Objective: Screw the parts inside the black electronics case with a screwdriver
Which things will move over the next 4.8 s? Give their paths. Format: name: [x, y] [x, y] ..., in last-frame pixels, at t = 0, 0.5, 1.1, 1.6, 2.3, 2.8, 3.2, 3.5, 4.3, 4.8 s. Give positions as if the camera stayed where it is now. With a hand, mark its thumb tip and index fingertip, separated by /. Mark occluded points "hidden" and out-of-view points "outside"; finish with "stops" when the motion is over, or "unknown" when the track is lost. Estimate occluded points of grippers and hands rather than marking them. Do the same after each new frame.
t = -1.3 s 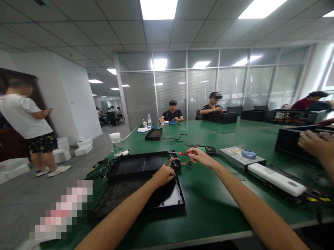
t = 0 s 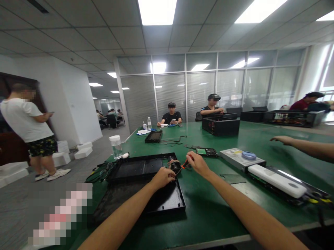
orange-handled screwdriver: [184, 166] [183, 165] [184, 167] [184, 168] [183, 166] [192, 150] [198, 148] [177, 209] [196, 171] [203, 157]
black case half with rainbow ribbon cable: [144, 168] [144, 168] [144, 168] [144, 168] [144, 168] [144, 168] [144, 168] [143, 168] [142, 171] [141, 201]
black case cover with small circuit board: [141, 197] [141, 197] [141, 197] [141, 197] [141, 197] [141, 197] [141, 197] [140, 197] [147, 178] [151, 169]
left hand: [175, 180]/[176, 179] [175, 181]/[176, 178] [175, 181]/[177, 178] [176, 181]/[176, 178] [175, 180]/[175, 178] [177, 183]/[177, 184] [175, 179]/[178, 176] [156, 172]/[157, 167] [148, 187]/[151, 184] [145, 228]/[145, 223]
right hand: [187, 157]/[187, 159] [186, 160]/[184, 160] [185, 159]/[187, 160] [186, 161]/[188, 161] [186, 160]/[187, 160] [200, 146]/[198, 151] [190, 151]/[194, 152] [181, 206]/[178, 200] unknown

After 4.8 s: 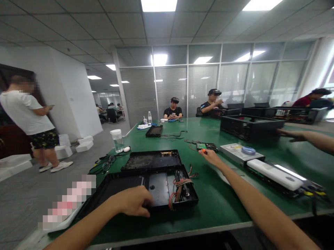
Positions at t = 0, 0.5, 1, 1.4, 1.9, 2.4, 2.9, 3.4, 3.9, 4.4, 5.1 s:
orange-handled screwdriver: [204, 151] [185, 163] [186, 164] [189, 159] [191, 158] [191, 159] [191, 158] [191, 157] [192, 148] [188, 151] [188, 161]
left hand: [149, 215]/[149, 211] [157, 172]/[154, 172] [156, 172]/[155, 175] [169, 167]/[168, 168] [175, 171]/[176, 172] [177, 170]/[178, 171] [177, 173]/[177, 173] stops
right hand: [200, 152]/[199, 154] [183, 167]/[189, 174] [183, 169]/[190, 173] [185, 162]/[190, 167] [189, 160]/[193, 165] [189, 161]/[193, 165] [188, 161]/[193, 165] [189, 160]/[194, 164] [197, 160]/[195, 151] [197, 155]/[194, 153] [193, 152]/[193, 156]

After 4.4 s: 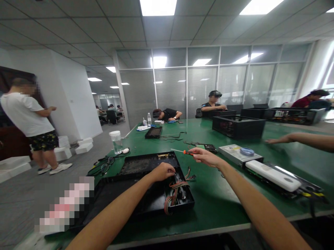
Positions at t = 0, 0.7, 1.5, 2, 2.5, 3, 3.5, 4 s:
orange-handled screwdriver: [185, 152] [186, 162] [175, 159] [174, 161] [175, 158] [174, 153] [178, 156] [190, 146]
left hand: [173, 175]/[175, 174] [174, 175]/[175, 174] [173, 175]/[174, 176] [173, 175]/[175, 176] [172, 174]/[174, 174] [172, 170]/[173, 171] [172, 172]/[174, 172] [167, 167]/[169, 168]
right hand: [194, 156]/[192, 154] [191, 153]/[191, 157] [171, 148]/[177, 149] [170, 150]/[176, 151] [172, 150]/[175, 151] [173, 144]/[177, 146] [179, 149]/[184, 153] [199, 147]/[198, 151]

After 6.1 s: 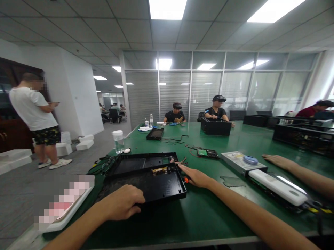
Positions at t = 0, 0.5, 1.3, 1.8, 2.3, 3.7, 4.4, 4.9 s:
orange-handled screwdriver: [186, 181] [193, 171] [192, 167] [181, 182] [184, 185] [188, 175] [190, 171] [190, 171]
black case cover with small circuit board: [142, 187] [142, 195] [142, 192] [142, 192] [142, 192] [141, 194] stops
left hand: [140, 211]/[138, 211] [142, 218]/[142, 216] [172, 177]/[172, 179] [172, 171]/[173, 172] [172, 175]/[175, 175] [176, 176]/[178, 177] [175, 178]/[173, 180] [176, 177]/[174, 178]
right hand: [189, 181]/[180, 167] [196, 170]/[190, 169] [192, 169]/[189, 166] [181, 186]/[181, 188] [183, 188]/[181, 189] [185, 177]/[185, 178] [187, 173]/[189, 177] [187, 174]/[190, 177]

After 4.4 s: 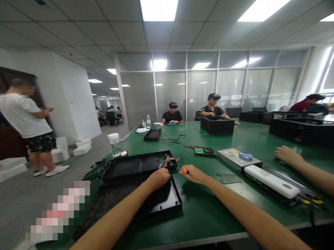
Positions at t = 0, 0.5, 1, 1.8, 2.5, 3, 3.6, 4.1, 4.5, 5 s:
orange-handled screwdriver: [184, 171] [184, 171] [183, 161] [181, 168] [177, 167] [172, 161] [171, 163] [178, 148] [196, 146] [189, 146]
right hand: [181, 173]/[184, 176] [181, 173]/[184, 176] [187, 171]/[186, 165] [186, 163]/[186, 164] [177, 161]/[181, 160] [170, 157]/[173, 155] [170, 155]/[175, 156] [179, 143]/[182, 145] [201, 150]/[200, 153] [193, 153]/[192, 152]

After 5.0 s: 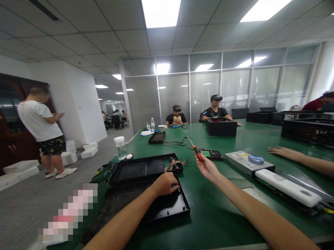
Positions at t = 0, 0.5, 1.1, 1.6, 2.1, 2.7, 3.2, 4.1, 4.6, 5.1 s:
orange-handled screwdriver: [195, 149] [185, 207] [193, 204] [198, 173] [198, 169] [193, 178] [194, 175] [197, 171] [197, 172] [192, 168]
black case half with rainbow ribbon cable: [145, 169] [147, 168] [145, 163] [146, 196] [148, 204] [142, 207] stops
black case cover with small circuit board: [142, 203] [142, 203] [150, 195] [157, 166] [156, 171] stops
left hand: [179, 187]/[178, 187] [156, 174]/[157, 171] [153, 171]/[152, 167] [147, 226]/[148, 219] [157, 202]/[155, 196] [159, 185]/[167, 180] [163, 182]/[165, 182] [178, 182]/[179, 182] [177, 184]/[179, 184] [178, 185]/[180, 186]
right hand: [200, 155]/[199, 155] [188, 207]/[188, 205] [196, 207]/[192, 205] [196, 176]/[190, 165] [193, 171]/[196, 177] [188, 181]/[192, 186] [189, 178]/[191, 183] [192, 173]/[192, 179] [192, 174]/[193, 179] [194, 170]/[193, 171]

